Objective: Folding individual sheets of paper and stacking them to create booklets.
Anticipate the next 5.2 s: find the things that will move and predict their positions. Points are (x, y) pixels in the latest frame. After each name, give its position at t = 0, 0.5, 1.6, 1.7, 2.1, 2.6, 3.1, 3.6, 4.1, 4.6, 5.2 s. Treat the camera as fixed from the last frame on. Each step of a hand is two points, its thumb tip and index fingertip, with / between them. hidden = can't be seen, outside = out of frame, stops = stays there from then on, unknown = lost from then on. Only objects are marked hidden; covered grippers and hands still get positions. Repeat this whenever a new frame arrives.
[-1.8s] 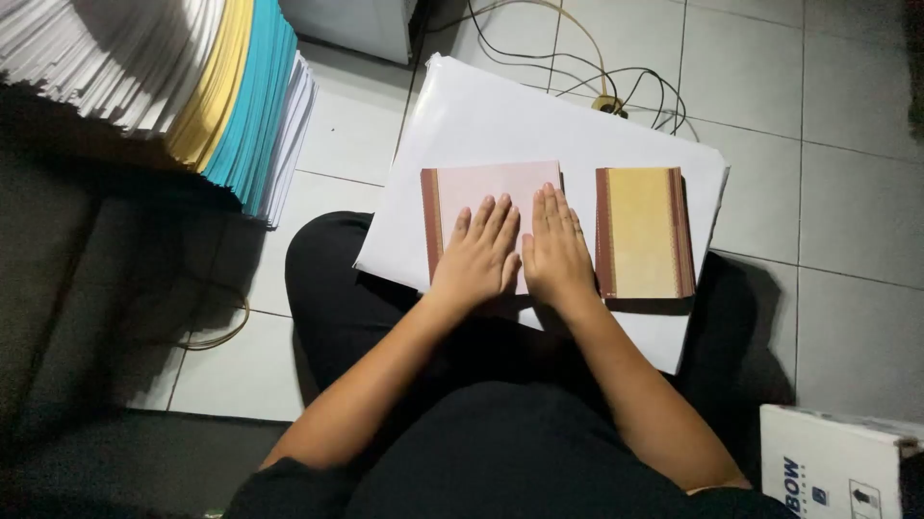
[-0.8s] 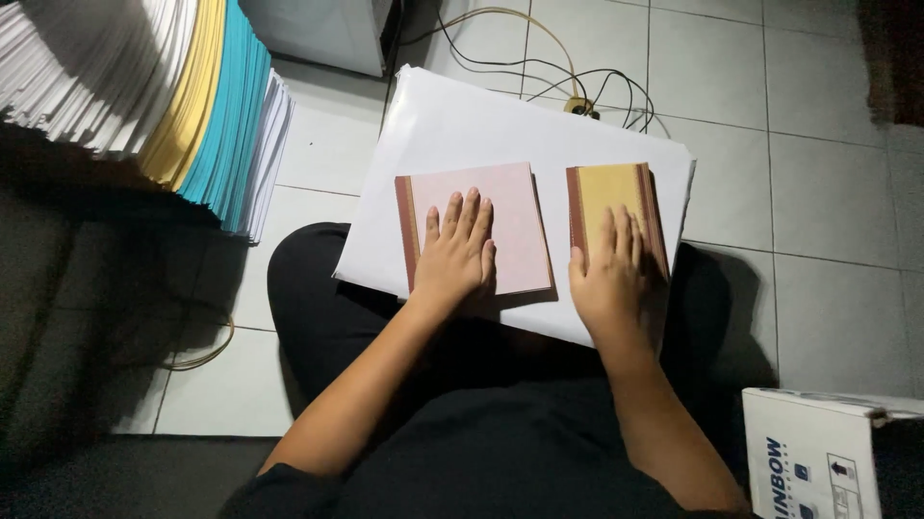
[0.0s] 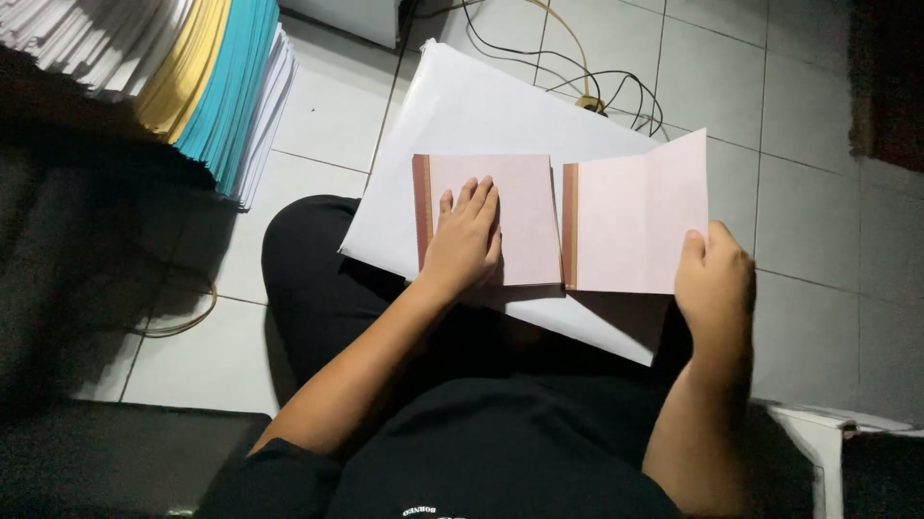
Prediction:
folded yellow and pink sheet with brown border: (642, 223) (510, 210) (496, 221) (496, 221) (496, 221) (496, 221) (496, 221) (496, 221) (496, 221) (496, 221) hidden
folded yellow and pink sheet with brown border: hidden (634, 230) (634, 230) (634, 230) (634, 230) (634, 230) (634, 230) (634, 230) (623, 230) (655, 233) (509, 215)
left hand: (498, 229)/(497, 188) (423, 205)/(410, 164) (475, 248)/(438, 176) (473, 249)/(436, 178) (478, 225)/(460, 183) (488, 197)/(484, 156) (492, 196)/(490, 155) (503, 227)/(508, 182) (499, 226)/(506, 183) (495, 226)/(499, 193) (421, 205)/(414, 164)
right hand: (700, 241)/(694, 254) (560, 225)/(561, 205) (538, 244)/(558, 198) (496, 246)/(489, 209) (522, 225)/(531, 182) (498, 234)/(496, 193) (525, 239)/(542, 200) (523, 239)/(539, 198) (587, 261)/(642, 237) (708, 255)/(707, 271) (568, 233)/(569, 210)

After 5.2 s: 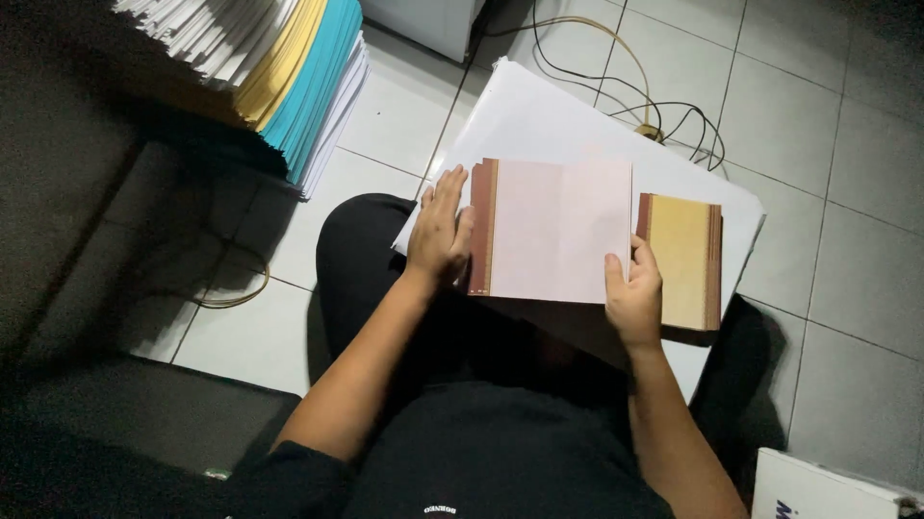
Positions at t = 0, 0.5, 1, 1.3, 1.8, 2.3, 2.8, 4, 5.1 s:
left hand: (470, 212)/(468, 172) (508, 241)/(492, 186) (505, 242)/(491, 185) (506, 243)/(490, 185) (510, 238)/(520, 206) (512, 238)/(535, 202) (532, 212)/(553, 175) (550, 249)/(554, 206) (545, 261)/(548, 219)
right hand: (613, 254)/(616, 231) (603, 255)/(610, 232) (602, 258)/(610, 237) (597, 268)/(625, 233) (556, 247)/(556, 214) (552, 209)/(553, 169) (569, 254)/(585, 216) (565, 261)/(588, 220) (623, 286)/(685, 265)

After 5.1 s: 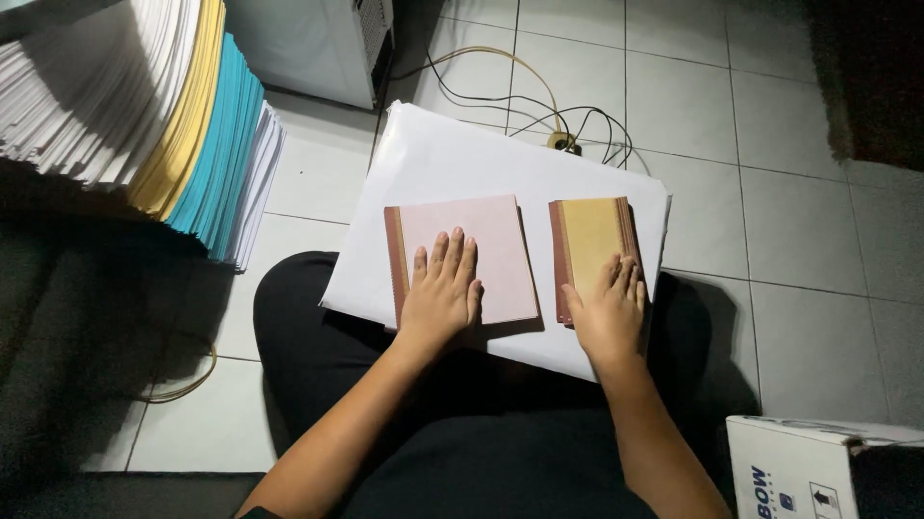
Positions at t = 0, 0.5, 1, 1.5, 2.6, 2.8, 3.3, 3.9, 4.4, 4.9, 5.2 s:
folded yellow and pink sheet with brown border: (596, 257) (630, 241) (480, 254) (481, 261) (469, 264) stops
folded yellow and pink sheet with brown border: hidden hidden (609, 259) (609, 259) (609, 259) (609, 259) (609, 259) (609, 259) (607, 261) (665, 188) (504, 255)
left hand: (478, 280)/(473, 239) (415, 270)/(424, 237) (422, 263)/(397, 221) (455, 289)/(411, 225) (458, 243)/(462, 200) (457, 238)/(461, 196) (458, 237)/(462, 197) (487, 259)/(480, 216) (481, 266)/(482, 227) (393, 281)/(411, 247) (378, 267)/(379, 230)
right hand: (564, 286)/(616, 254) (696, 266)/(716, 214) (530, 282)/(547, 230) (529, 296)/(551, 245) (485, 258)/(481, 219) (485, 303)/(476, 261) (487, 253)/(498, 213) (497, 269)/(507, 227) (580, 287)/(617, 265) (715, 253)/(714, 279) (546, 270)/(548, 251)

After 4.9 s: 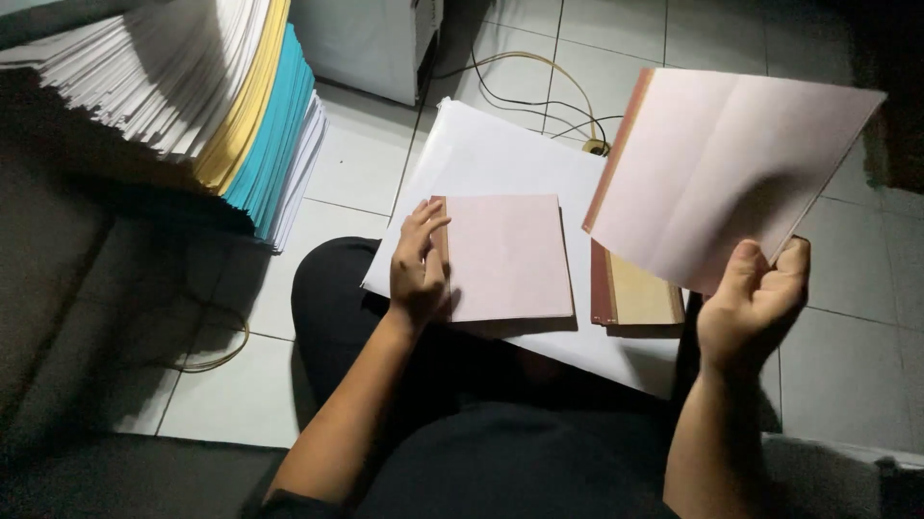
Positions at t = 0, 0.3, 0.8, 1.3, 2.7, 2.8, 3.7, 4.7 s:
folded yellow and pink sheet with brown border: (707, 176) (539, 239) (512, 248) (508, 249) (496, 250) stops
folded yellow and pink sheet with brown border: (640, 285) (640, 285) (640, 285) (640, 285) (640, 285) (640, 285) (648, 254) (549, 233)
left hand: (431, 256)/(451, 224) (416, 242)/(420, 208) (475, 265)/(464, 221) (477, 266)/(463, 221) (465, 263)/(463, 218) (514, 264)/(511, 222) (522, 272)/(517, 231) (416, 234)/(425, 207)
right hand: (754, 241)/(751, 267) (579, 256)/(583, 237) (566, 263)/(572, 247) (562, 269)/(573, 248) (532, 258)/(542, 217) (530, 256)/(541, 214) (598, 284)/(647, 253) (604, 262)/(627, 232)

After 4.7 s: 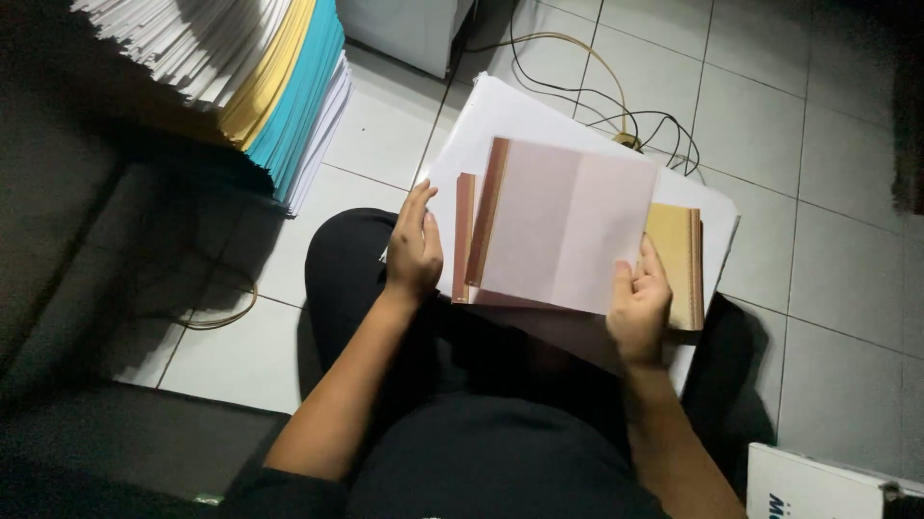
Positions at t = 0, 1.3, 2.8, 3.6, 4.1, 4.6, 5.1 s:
folded yellow and pink sheet with brown border: (567, 228) (517, 239) (517, 239) hidden hidden hidden hidden
folded yellow and pink sheet with brown border: (671, 264) (671, 264) (651, 254) (537, 241) (528, 243) stops
left hand: (428, 216)/(440, 189) (512, 270)/(491, 209) (522, 257)/(524, 214) (489, 243)/(500, 206) (519, 258)/(510, 213) (521, 267)/(508, 215) (511, 228)/(516, 187)
right hand: (618, 263)/(644, 234) (535, 262)/(529, 223) (656, 284)/(650, 291) (593, 269)/(578, 275) (582, 272)/(574, 283) (552, 250)/(535, 207) (531, 300)/(527, 255)

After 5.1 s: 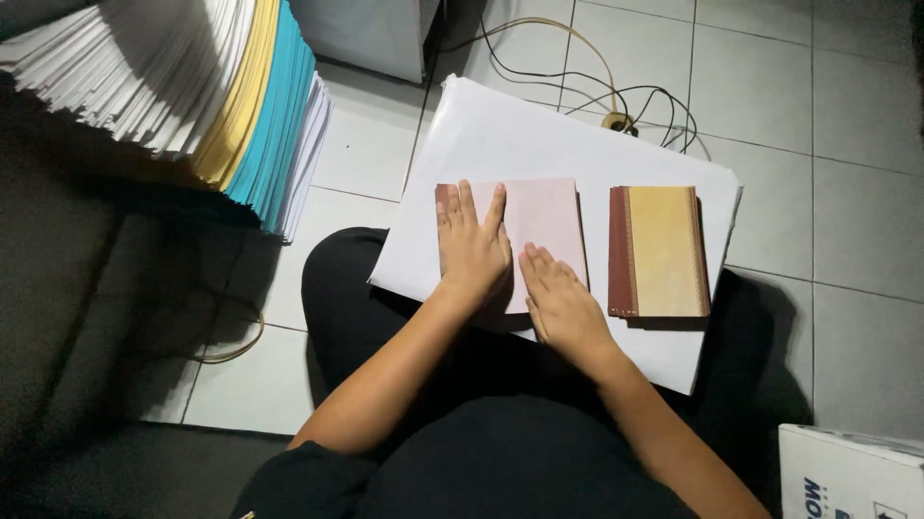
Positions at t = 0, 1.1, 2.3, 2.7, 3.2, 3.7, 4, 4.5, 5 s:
folded yellow and pink sheet with brown border: (658, 251) (653, 251) (523, 244) (517, 245) stops
left hand: (501, 228)/(501, 186) (515, 245)/(518, 206) (452, 237)/(439, 193) (486, 256)/(462, 203) (487, 259)/(456, 204) (515, 224)/(521, 182) (511, 226)/(522, 181) (513, 236)/(526, 195) (522, 259)/(527, 218)
right hand: (529, 300)/(520, 254) (612, 290)/(666, 261) (572, 272)/(594, 231) (572, 271)/(590, 227) (509, 267)/(498, 230) (528, 241)/(524, 200) (532, 289)/(524, 245) (534, 263)/(548, 220) (608, 275)/(673, 238)

